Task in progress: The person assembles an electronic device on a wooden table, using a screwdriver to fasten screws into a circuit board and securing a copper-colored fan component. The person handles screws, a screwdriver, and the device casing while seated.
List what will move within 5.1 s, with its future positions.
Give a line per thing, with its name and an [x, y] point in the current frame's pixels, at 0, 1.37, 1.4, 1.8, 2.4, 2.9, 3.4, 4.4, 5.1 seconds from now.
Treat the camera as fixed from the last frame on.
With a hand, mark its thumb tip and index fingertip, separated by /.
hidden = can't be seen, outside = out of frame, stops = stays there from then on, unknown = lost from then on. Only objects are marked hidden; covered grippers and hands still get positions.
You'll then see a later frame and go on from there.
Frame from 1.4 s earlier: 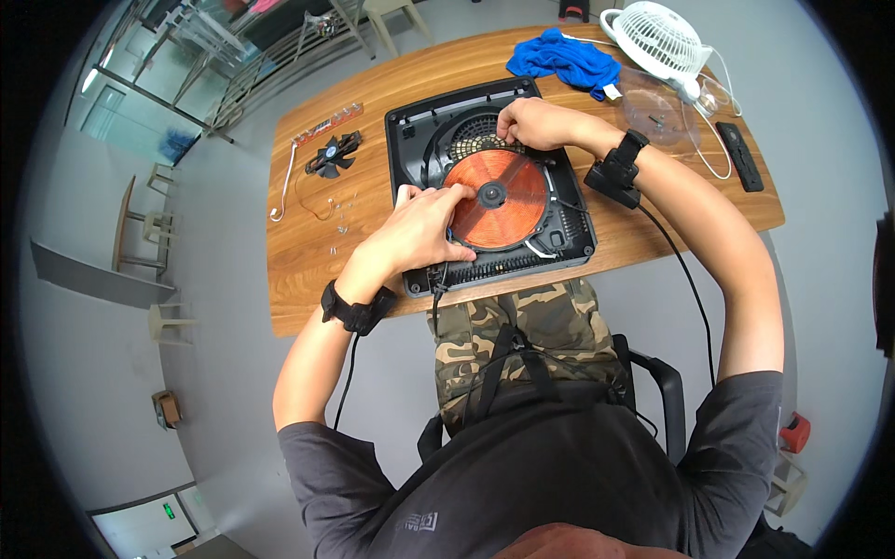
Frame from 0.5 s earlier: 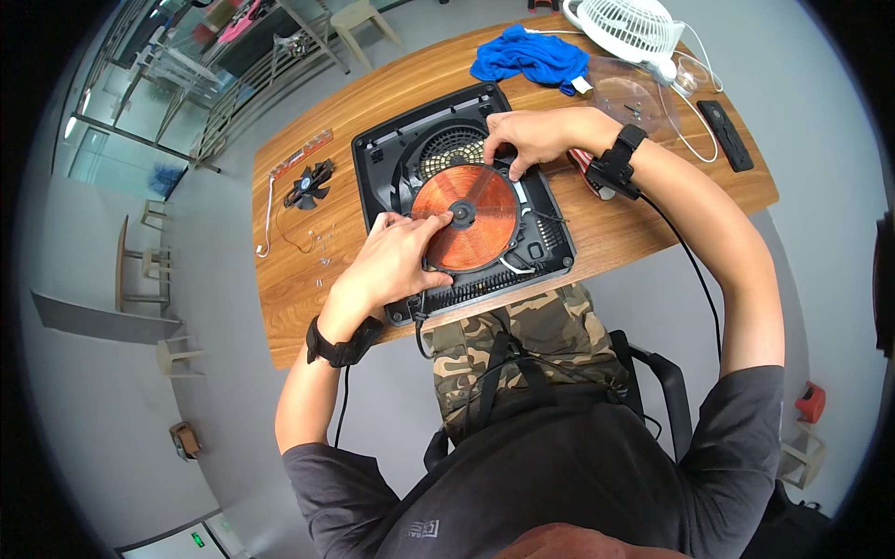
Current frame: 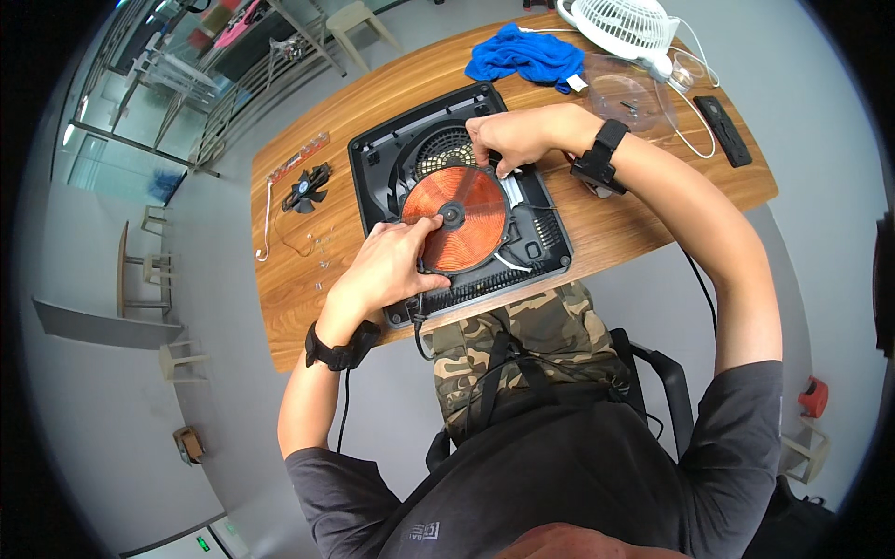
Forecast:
left hand: [442, 285]/[438, 222] [444, 289]/[438, 227] [444, 289]/[438, 227] [445, 290]/[439, 226] [445, 289]/[442, 222] [449, 288]/[444, 230] [446, 288]/[444, 229] [445, 284]/[441, 227] [442, 267]/[437, 222]
right hand: [501, 177]/[489, 164] [500, 177]/[497, 161] [498, 178]/[498, 161] [495, 175]/[488, 158] [500, 176]/[494, 162] [502, 177]/[496, 163] [499, 175]/[495, 159] [503, 170]/[488, 158] [562, 158]/[584, 140]

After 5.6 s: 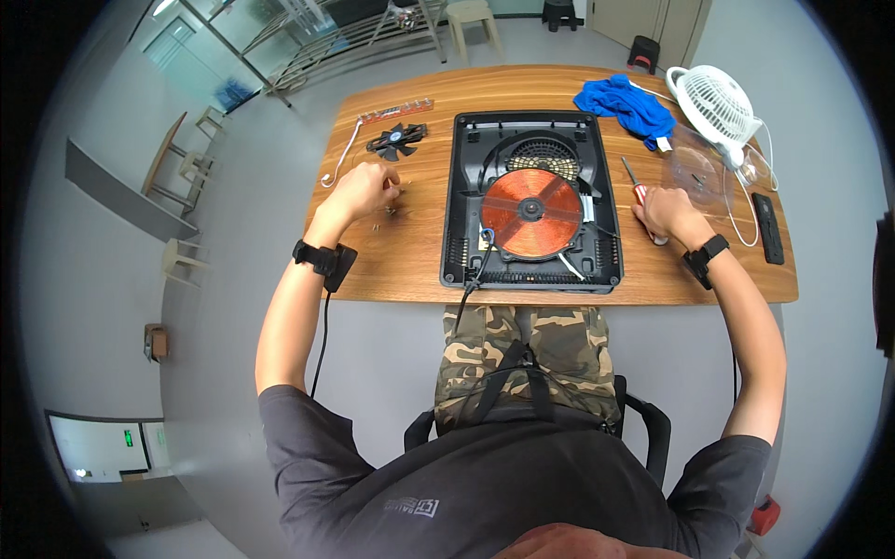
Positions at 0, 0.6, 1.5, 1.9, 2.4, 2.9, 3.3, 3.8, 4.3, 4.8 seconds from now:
stars-and-stripes screwdriver: [640, 193] [641, 193] [639, 193] [640, 193] [640, 194] [646, 181] [629, 130] [586, 142] [590, 153] [581, 159]
small silver screw: hidden hidden hidden hidden hidden hidden [504, 176] [522, 168] [532, 172] [525, 185]
left hand: [395, 192]/[394, 184] [383, 206]/[386, 202] [387, 205]/[384, 203] [373, 185]/[375, 181] [389, 176]/[389, 170] [413, 174]/[412, 170] [501, 179]/[494, 173] [518, 175]/[514, 170] [528, 178]/[527, 170] [519, 188]/[518, 181]
right hand: [635, 208]/[656, 213] [635, 205]/[656, 202] [635, 204]/[655, 202] [635, 205]/[655, 203] [634, 209]/[651, 199] [654, 191]/[663, 182] [646, 146]/[648, 125] [607, 156]/[606, 127] [611, 169]/[609, 140] [601, 174]/[599, 145]

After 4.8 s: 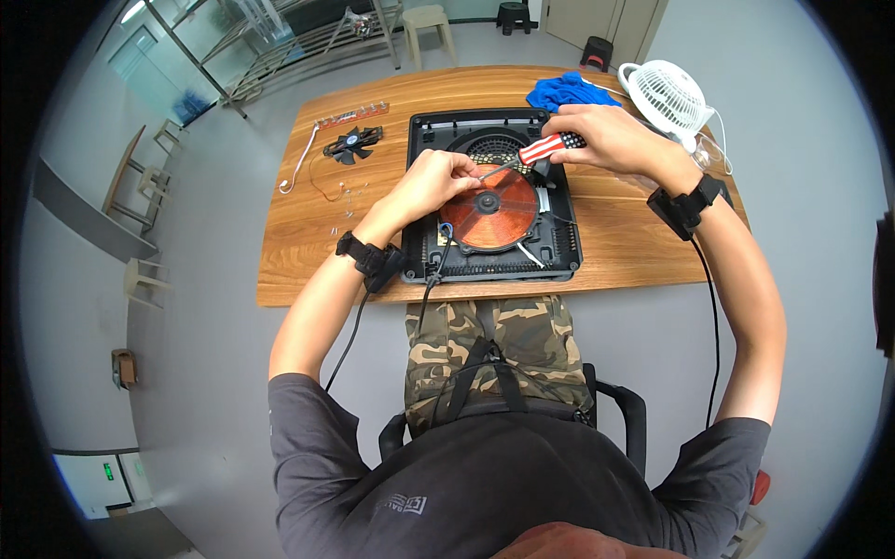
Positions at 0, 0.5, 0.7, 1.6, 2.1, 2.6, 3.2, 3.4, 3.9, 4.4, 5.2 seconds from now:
stars-and-stripes screwdriver: [536, 151] [526, 159] [520, 160] [503, 173] [486, 187] [473, 194] [460, 188] [461, 188] [460, 186] [460, 199] [445, 194]
small silver screw: [481, 180] [471, 189] [466, 189] [472, 229] [471, 241] [468, 247] hidden hidden hidden hidden hidden
left hand: [475, 183]/[474, 178] [469, 192]/[469, 185] [465, 195]/[466, 188] [469, 233]/[474, 219] [465, 240]/[472, 220] [463, 244]/[468, 230] [471, 214]/[465, 193] [468, 215]/[462, 202] [471, 212]/[458, 194] [466, 215]/[466, 186] [455, 214]/[452, 178]
right hand: [556, 164]/[553, 137] [544, 163]/[545, 142] [537, 164]/[542, 148] [512, 167]/[513, 143] [490, 185]/[488, 153] [472, 192]/[472, 160] [446, 198]/[464, 160] [464, 194]/[467, 158] [446, 198]/[482, 167] [438, 192]/[482, 173] [443, 190]/[458, 163]

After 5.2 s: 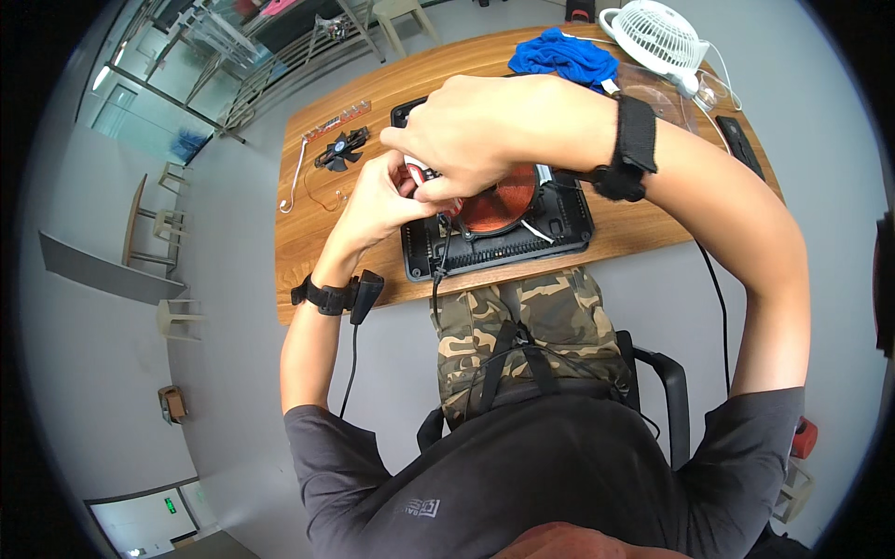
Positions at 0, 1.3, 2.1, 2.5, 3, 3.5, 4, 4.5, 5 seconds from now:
stars-and-stripes screwdriver: [429, 186] [430, 193] [447, 205] [446, 205] [457, 204] [459, 208] [454, 209] [445, 212] [456, 200]
left hand: [445, 204]/[437, 166] [437, 204]/[438, 178] [443, 213]/[442, 177] [437, 203]/[434, 171] [453, 203]/[446, 168] [454, 214]/[449, 177] [440, 222]/[442, 183] [435, 212]/[430, 180] [453, 213]/[462, 190]
right hand: [423, 184]/[434, 151] [433, 187]/[442, 162] [448, 190]/[432, 172] [450, 188]/[441, 174] [450, 180]/[444, 167] [445, 187]/[436, 176] [440, 205]/[446, 191] [447, 208]/[432, 185] [448, 192]/[445, 177]

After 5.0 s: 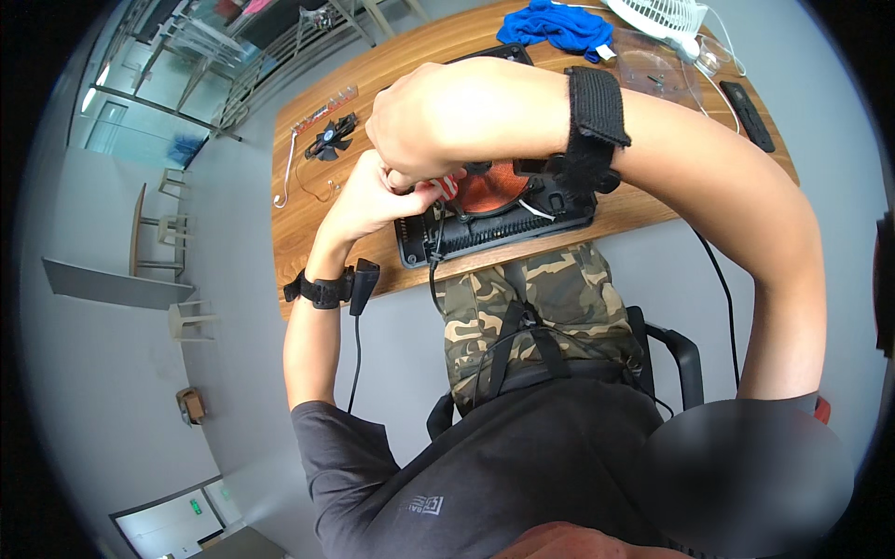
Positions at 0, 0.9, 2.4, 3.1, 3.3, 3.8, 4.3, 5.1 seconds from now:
stars-and-stripes screwdriver: [442, 184] [429, 133] [446, 85] [518, 52] [517, 59] [509, 63] [510, 67] [510, 72]
small silver screw: hidden [333, 192] [385, 151] [510, 114] [512, 112] [507, 117] [507, 120] hidden
left hand: [440, 198]/[449, 173] [330, 201]/[330, 197] [375, 162]/[373, 156] [508, 119]/[500, 116] [511, 120]/[499, 115] [509, 123]/[497, 115] stops
right hand: [431, 176]/[428, 161] [400, 131]/[435, 87] [411, 74]/[453, 37] [497, 34]/[532, 10] [496, 45]/[526, 20] [491, 50]/[524, 24] [490, 54]/[523, 28] [494, 63]/[526, 36]

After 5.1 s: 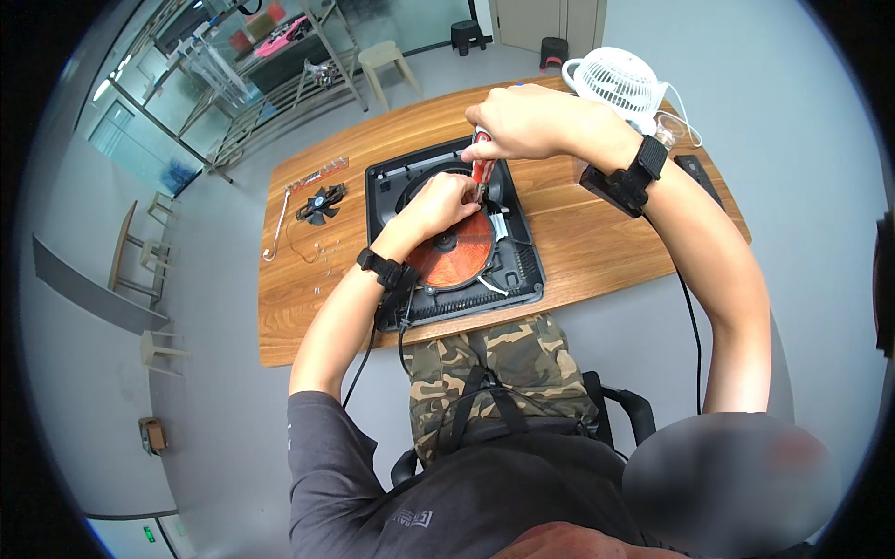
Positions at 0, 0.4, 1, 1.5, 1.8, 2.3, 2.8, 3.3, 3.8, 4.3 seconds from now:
left hand: [476, 209]/[472, 202] [475, 209]/[473, 201] [481, 209]/[476, 203] [484, 204]/[477, 201] [484, 204]/[477, 201] [480, 206]/[478, 202] [479, 194]/[468, 191] [476, 179]/[471, 170] [475, 173]/[473, 169] [473, 172]/[475, 164]
right hand: [468, 159]/[498, 133] [465, 162]/[496, 135] [459, 166]/[497, 138] [460, 157]/[497, 135] [455, 155]/[497, 135] [461, 158]/[495, 147] [450, 154]/[463, 125] [436, 150]/[475, 133] [445, 151]/[480, 137] [452, 150]/[469, 139]

